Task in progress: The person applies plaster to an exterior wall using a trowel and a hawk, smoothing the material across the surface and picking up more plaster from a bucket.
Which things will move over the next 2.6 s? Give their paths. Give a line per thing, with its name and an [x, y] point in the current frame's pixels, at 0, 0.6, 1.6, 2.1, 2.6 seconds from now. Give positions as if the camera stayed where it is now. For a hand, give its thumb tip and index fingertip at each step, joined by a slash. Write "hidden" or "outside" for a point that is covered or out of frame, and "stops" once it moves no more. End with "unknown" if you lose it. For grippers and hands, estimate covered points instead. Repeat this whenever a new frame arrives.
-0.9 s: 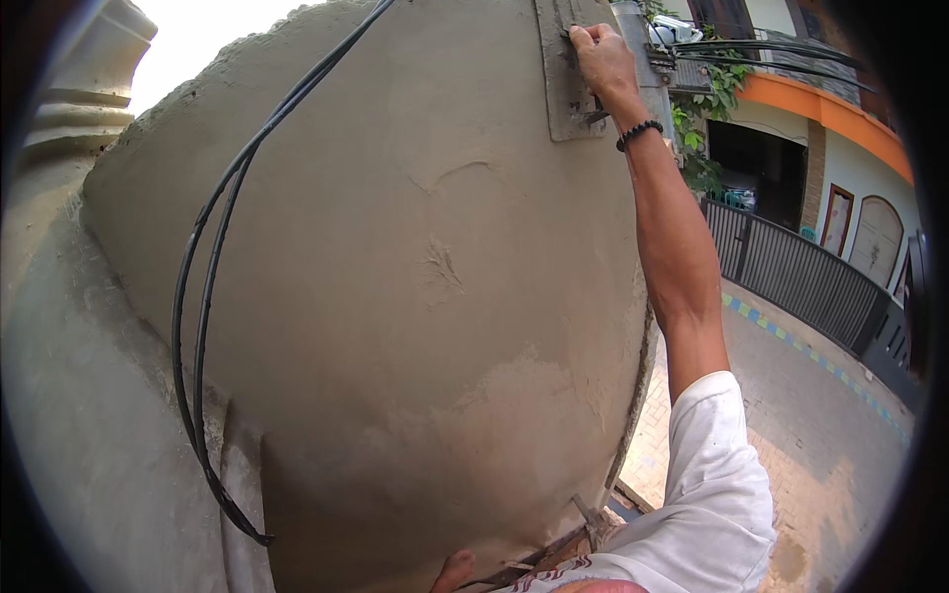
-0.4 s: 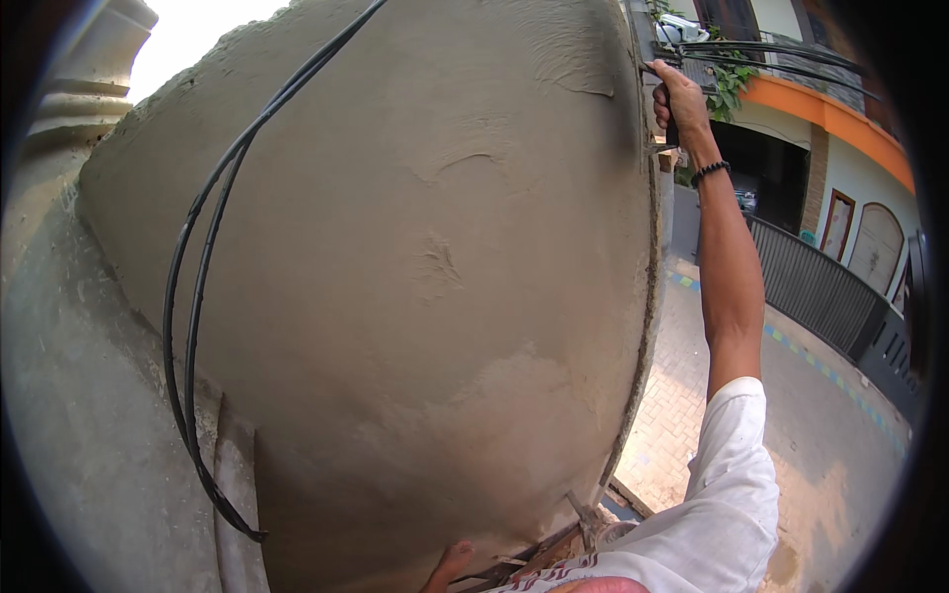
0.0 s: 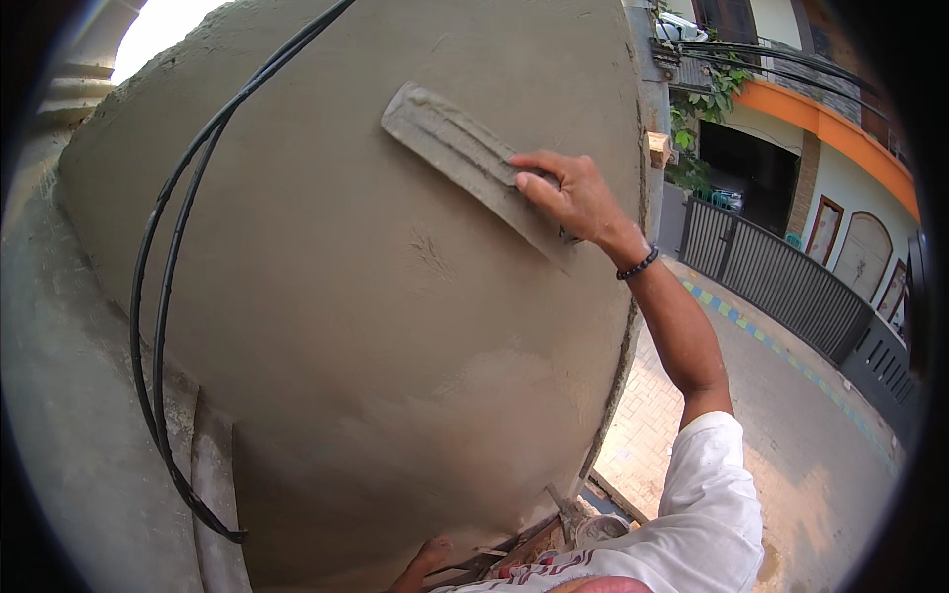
rectangular steel plastering trowel: [480, 168] [605, 71] [422, 190] [539, 324] [627, 138]
right hand: [538, 167]/[532, 152] [603, 65]/[605, 63] [486, 189]/[482, 168] [563, 320]/[545, 316] [626, 150]/[629, 146]

